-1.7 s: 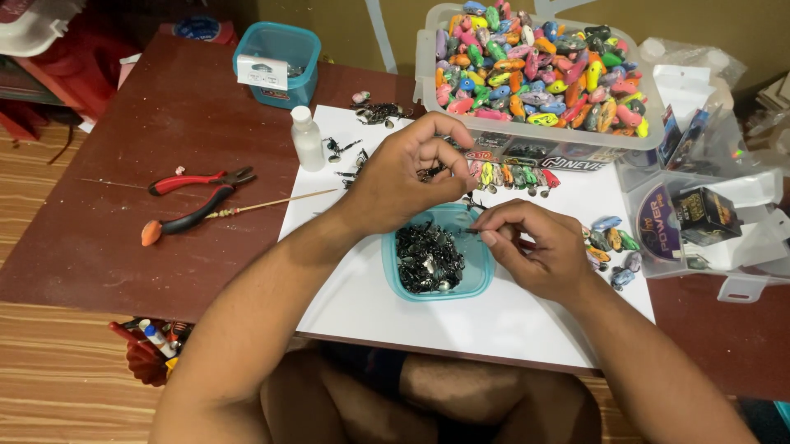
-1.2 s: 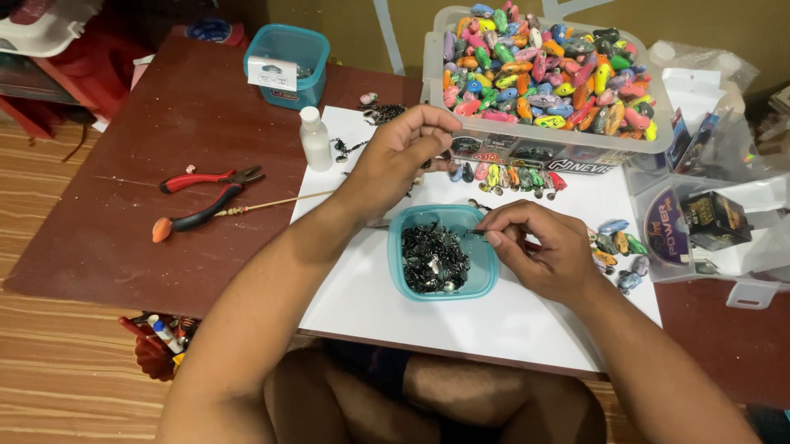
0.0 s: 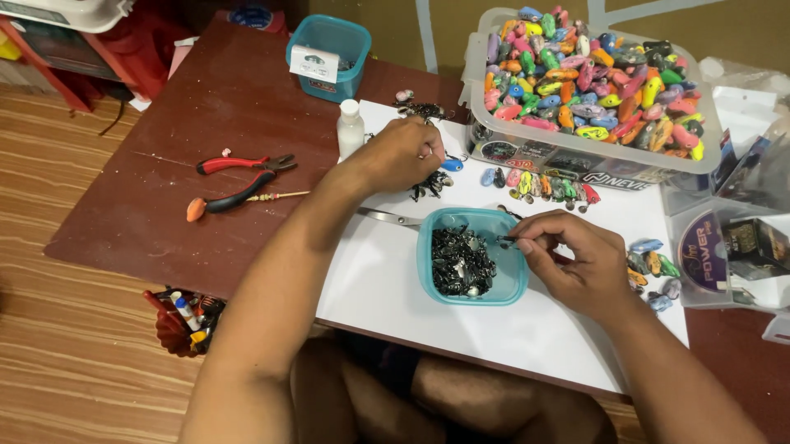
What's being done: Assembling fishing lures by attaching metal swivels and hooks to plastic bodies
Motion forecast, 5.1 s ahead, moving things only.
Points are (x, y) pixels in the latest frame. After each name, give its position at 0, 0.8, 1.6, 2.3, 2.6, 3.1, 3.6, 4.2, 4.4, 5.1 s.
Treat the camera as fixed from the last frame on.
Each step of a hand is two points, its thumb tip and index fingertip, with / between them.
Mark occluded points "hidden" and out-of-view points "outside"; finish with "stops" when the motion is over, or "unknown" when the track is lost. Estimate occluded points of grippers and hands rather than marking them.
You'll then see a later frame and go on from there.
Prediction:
black hook and swivel with spinner blade: (506, 241) (513, 235) (514, 238) (515, 236) (511, 237) (515, 219) (530, 223) (542, 203) (540, 207) (536, 211)
black hook and swivel with spinner blade: hidden hidden hidden hidden (481, 187) hidden hidden (530, 191) (519, 209) (524, 215)
left hand: (432, 160)/(431, 163) (475, 253)/(494, 247) (464, 256)/(469, 248) (488, 227)/(490, 227) (497, 155)/(496, 158) (509, 191)/(508, 193) (520, 207)/(527, 200) (513, 189)/(526, 179) (516, 188)/(531, 188) (513, 202)/(527, 203)
right hand: (521, 235)/(524, 240) (530, 229)/(535, 230) (529, 229)/(534, 231) (534, 228)/(537, 231) (528, 230)/(532, 231) (523, 231)/(523, 225) (538, 221)/(541, 219) (550, 208)/(556, 208) stops

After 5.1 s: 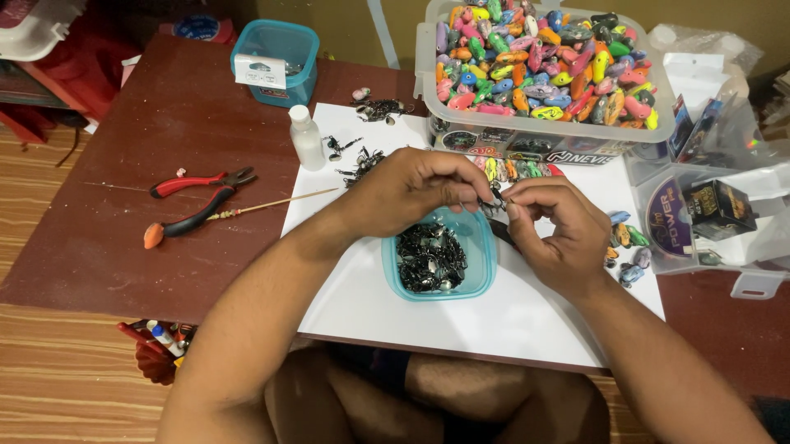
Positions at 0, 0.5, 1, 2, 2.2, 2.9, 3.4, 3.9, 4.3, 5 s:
black hook and swivel with spinner blade: (499, 200) (517, 189) (497, 193) (473, 195) (468, 192) (435, 162) (441, 178) hidden hidden hidden
black hook and swivel with spinner blade: (488, 206) (485, 205) (482, 204) (460, 202) (454, 200) (421, 165) (428, 182) hidden hidden hidden
left hand: (472, 194)/(487, 194) (470, 194)/(478, 174) (473, 187)/(483, 171) (463, 180)/(471, 169) (455, 178)/(463, 168) (428, 151)/(433, 148) (435, 160)/(434, 158) (381, 150)/(382, 152) (381, 153)/(384, 153) (419, 230)/(427, 235)
right hand: (510, 199)/(514, 196) (529, 198)/(534, 197) (504, 207)/(509, 197) (493, 211)/(496, 204) (492, 210)/(495, 204) (491, 210)/(493, 204) (490, 210)/(492, 206) (491, 211)/(493, 206) (491, 211)/(491, 206) (481, 218)/(485, 212)

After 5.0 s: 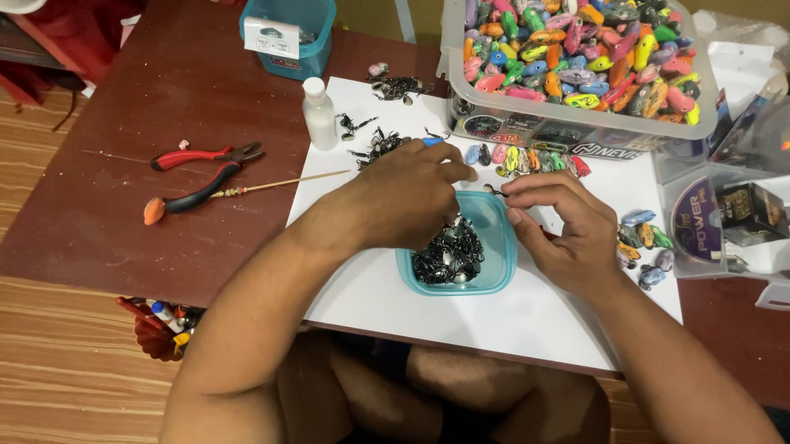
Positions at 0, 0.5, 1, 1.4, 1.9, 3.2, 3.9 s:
small tangle of black hooks and swivels: hidden hidden hidden hidden hidden (481, 212) (508, 201)
left hand: (435, 216)/(443, 222) (436, 203)/(438, 207) (435, 198)/(437, 203) (449, 213)/(457, 213) (426, 210)/(434, 213) (489, 200)/(487, 191) (506, 187)/(508, 182)
right hand: (504, 206)/(509, 201) (508, 206)/(508, 202) (506, 205)/(505, 202) (507, 205)/(507, 201) (505, 205)/(505, 201) (499, 217)/(503, 203) (527, 199)/(530, 186)

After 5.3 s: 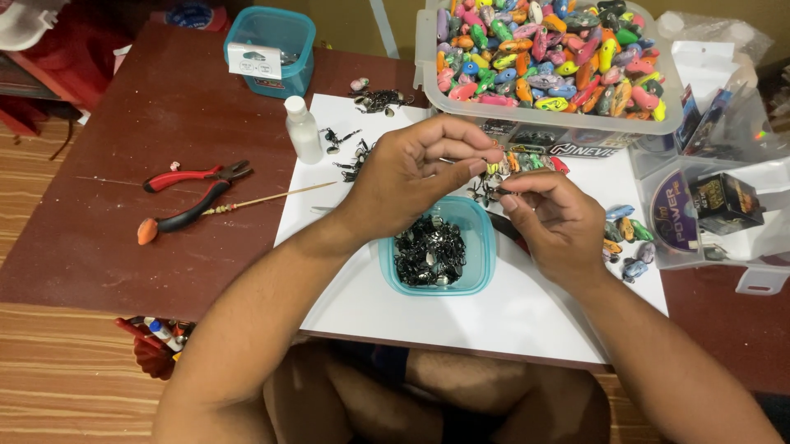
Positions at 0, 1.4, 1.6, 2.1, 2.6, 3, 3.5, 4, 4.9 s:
small tangle of black hooks and swivels: (485, 189) (502, 178) (505, 175) (507, 178) (507, 192) (496, 190) (475, 201) (486, 195) (494, 194)
left hand: (483, 165)/(491, 140) (478, 163)/(480, 143) (484, 168)/(488, 147) (471, 169)/(479, 145) (479, 210)/(491, 201) (482, 188)/(490, 181) (478, 180)/(482, 173) (460, 160)/(458, 158) (441, 195)/(435, 193)
right hand: (503, 200)/(506, 185) (519, 184)/(528, 171) (523, 185)/(533, 171) (519, 188)/(530, 173) (520, 192)/(532, 171) (500, 199)/(513, 182) (477, 203)/(487, 200) (499, 196)/(498, 199) (503, 199)/(503, 203)

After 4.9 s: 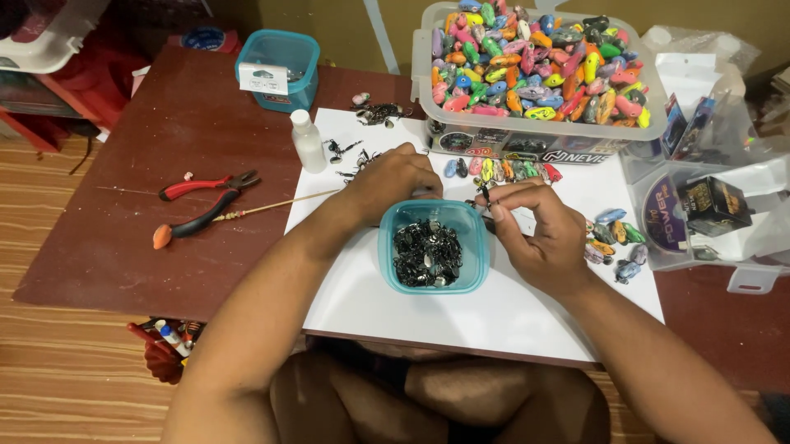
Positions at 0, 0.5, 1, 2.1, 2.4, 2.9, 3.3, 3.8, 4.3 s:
small tangle of black hooks and swivels: (485, 199) (484, 206) (481, 206) (477, 209) (475, 209) (487, 201) (482, 205) (477, 201) (467, 214)
left hand: (438, 201)/(432, 199) (382, 143)/(377, 132) (373, 161)/(377, 142) (421, 237)/(437, 235) (427, 231)/(432, 232) (458, 198)/(464, 195) (459, 201)/(464, 192) (460, 199)/(472, 178) (451, 210)/(457, 191)
right hand: (494, 203)/(494, 207) (490, 210)/(497, 216) (489, 211)/(495, 218) (485, 215)/(491, 221) (485, 215)/(490, 221) (496, 207)/(502, 216) (493, 208)/(500, 215) (485, 211)/(489, 216) (474, 220)/(479, 223)

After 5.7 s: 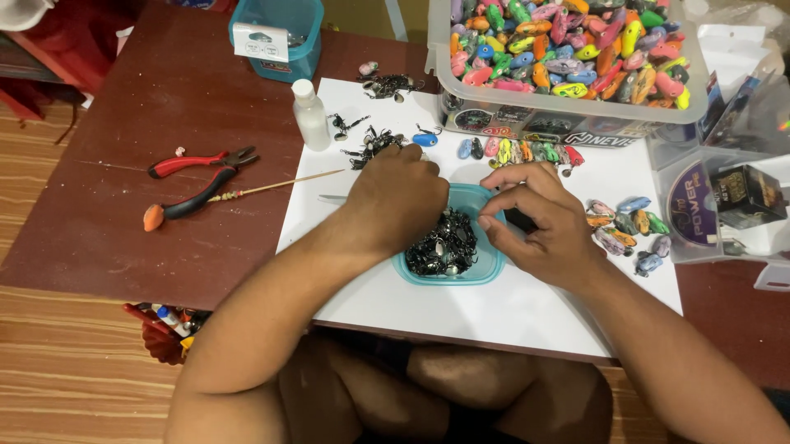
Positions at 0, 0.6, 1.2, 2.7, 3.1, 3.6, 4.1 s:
left hand: (429, 186)/(428, 195) (440, 207)/(443, 205) (494, 197)/(493, 194) (441, 120)/(444, 100) (383, 128)/(390, 122) (427, 179)/(435, 178) (421, 193)/(421, 196)
right hand: (480, 214)/(483, 213) (478, 212)/(481, 208) (491, 205)/(508, 180) (487, 200)/(503, 184) (490, 194)/(501, 183) (463, 203)/(460, 192) (444, 229)/(433, 216)

